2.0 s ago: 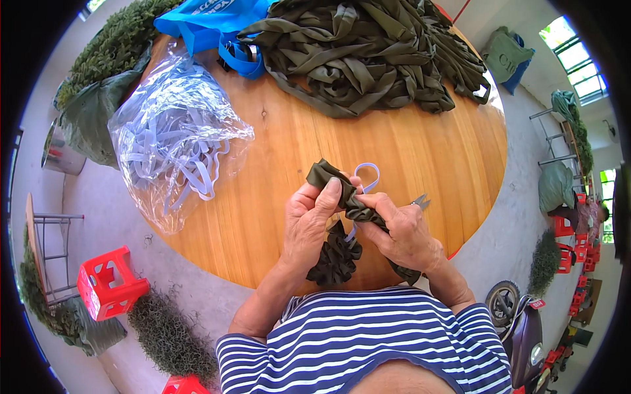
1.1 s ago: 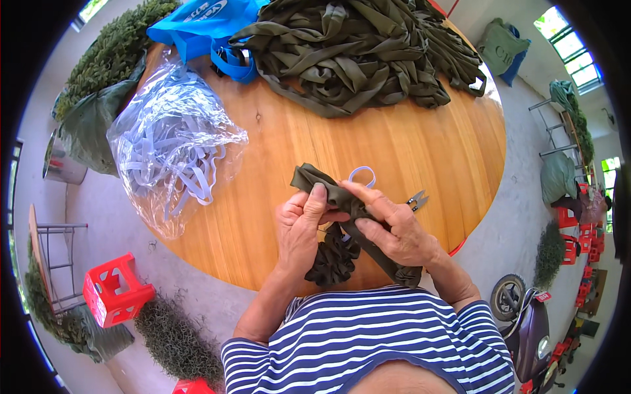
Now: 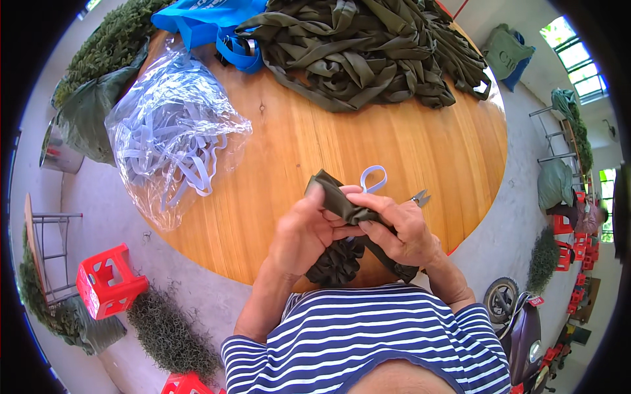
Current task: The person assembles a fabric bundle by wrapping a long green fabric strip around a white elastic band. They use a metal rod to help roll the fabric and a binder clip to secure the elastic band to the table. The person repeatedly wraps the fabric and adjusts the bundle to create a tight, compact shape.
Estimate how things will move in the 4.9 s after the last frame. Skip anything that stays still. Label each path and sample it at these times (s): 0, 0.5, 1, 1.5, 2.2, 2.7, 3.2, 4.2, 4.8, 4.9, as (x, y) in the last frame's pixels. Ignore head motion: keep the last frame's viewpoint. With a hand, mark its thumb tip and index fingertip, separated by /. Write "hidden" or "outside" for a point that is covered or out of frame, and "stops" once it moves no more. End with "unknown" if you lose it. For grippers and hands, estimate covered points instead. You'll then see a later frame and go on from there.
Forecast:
white elastic band: (374, 177) (341, 160) (357, 164) (339, 161) (339, 160) (349, 163) (363, 171) (341, 163) (337, 167) (343, 166)
left hand: (317, 189)/(351, 183) (326, 195)/(323, 158) (342, 193)/(355, 175) (322, 191)/(319, 157) (337, 199)/(326, 160) (337, 192)/(345, 170) (332, 189)/(350, 176) (324, 185)/(334, 163) (341, 199)/(342, 168) (338, 197)/(345, 170)
right hand: (363, 226)/(355, 194) (374, 231)/(362, 203) (364, 214)/(359, 181) (379, 237)/(366, 205) (363, 220)/(365, 194) (362, 216)/(363, 202) (367, 224)/(354, 195) (374, 229)/(368, 207) (365, 222)/(365, 202) (364, 220)/(364, 200)

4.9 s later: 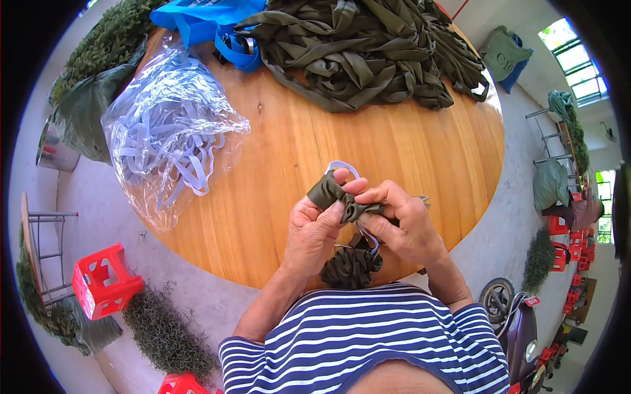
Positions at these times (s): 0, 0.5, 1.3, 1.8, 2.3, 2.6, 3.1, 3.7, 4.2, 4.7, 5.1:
long green fabric strip: (349, 208) (341, 211) (345, 187) (343, 199) (339, 199) (344, 203) (341, 207) (354, 199) (356, 199) (358, 230) (386, 233)
white elastic band: (342, 166) (324, 165) (359, 162) (334, 163) (343, 164) (347, 166) (348, 174) (349, 166) (336, 168) (340, 162) (378, 171)
left hand: (337, 198)/(343, 171) (311, 183)/(323, 175) (308, 174)/(359, 179) (332, 191)/(337, 168) (322, 184)/(341, 169) (331, 184)/(349, 176) (319, 177)/(350, 175) (332, 182)/(353, 177) (336, 184)/(357, 182) (331, 179)/(354, 188) (374, 195)/(385, 214)
right hand: (363, 220)/(362, 201) (375, 245)/(371, 217) (369, 204)/(360, 186) (367, 224)/(361, 195) (355, 217)/(353, 192) (351, 216)/(353, 186) (364, 224)/(354, 201) (359, 206)/(355, 181) (364, 203)/(358, 179) (359, 178)/(349, 154) (364, 134)/(363, 146)

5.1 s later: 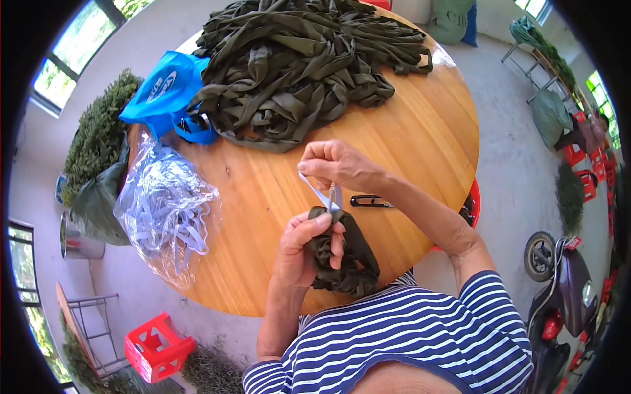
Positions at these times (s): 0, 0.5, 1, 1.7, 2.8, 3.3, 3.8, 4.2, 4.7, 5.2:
long green fabric strip: (343, 244) (314, 197) (332, 214) (317, 188) (293, 169) (307, 133) (311, 134) (340, 108) (314, 156) (303, 146)
white elastic band: (321, 193) hidden hidden (334, 194) (335, 207) (340, 184) (346, 188) (340, 192) (335, 196) (332, 205)
thin metal rod: (332, 194) (248, 164) (277, 147) (320, 99) hidden (372, 159) hidden hidden hidden hidden
left hand: (320, 216)/(338, 228) (254, 181)/(273, 169) (307, 184)/(312, 176) (330, 203)/(328, 194) (292, 133)/(285, 124) (299, 151)/(305, 151) (304, 132)/(306, 134) (357, 136)/(365, 158) (320, 140)/(317, 122) (283, 158)/(282, 138)
right hand: (300, 166)/(308, 175) (338, 216)/(342, 194) (344, 196)/(356, 193) (313, 87)/(312, 117) (309, 171)/(274, 114) (311, 115)/(310, 110) (308, 137)/(287, 103) (333, 61)/(326, 48) (311, 125)/(302, 108) (378, 158)/(376, 148)

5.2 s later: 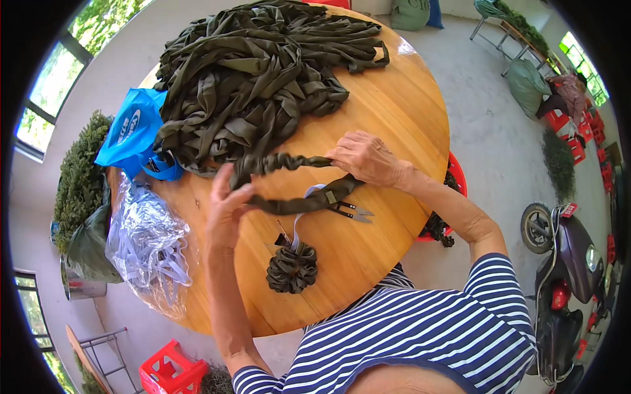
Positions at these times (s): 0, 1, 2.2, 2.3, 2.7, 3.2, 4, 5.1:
long green fabric strip: (258, 169) (264, 186) (267, 200) (271, 188) (259, 202) (274, 198) (280, 206) (301, 220)
white elastic band: (298, 222) hidden hidden hidden hidden hidden hidden (251, 200)
left hand: (241, 186)/(238, 165) (262, 197)/(274, 194) (239, 182)/(252, 178) (252, 184)/(260, 180) (225, 193)/(236, 180) (256, 192)/(270, 184) (228, 203)/(253, 180) (241, 198)/(277, 180)
right hand: (337, 167)/(333, 157) (287, 198)/(285, 174) (287, 223)/(280, 187) (282, 210)/(274, 172) (306, 216)/(295, 203) (305, 212)/(291, 189) (316, 219)/(304, 201) (329, 227)/(308, 211)

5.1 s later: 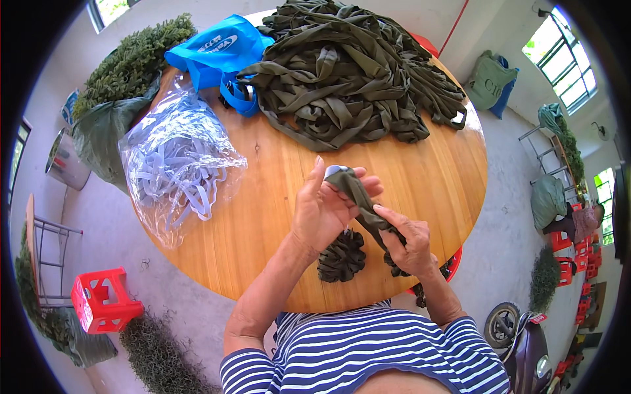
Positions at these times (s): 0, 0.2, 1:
left hand: (329, 165)/(363, 169) (344, 173)/(362, 165) (351, 183)/(374, 185)

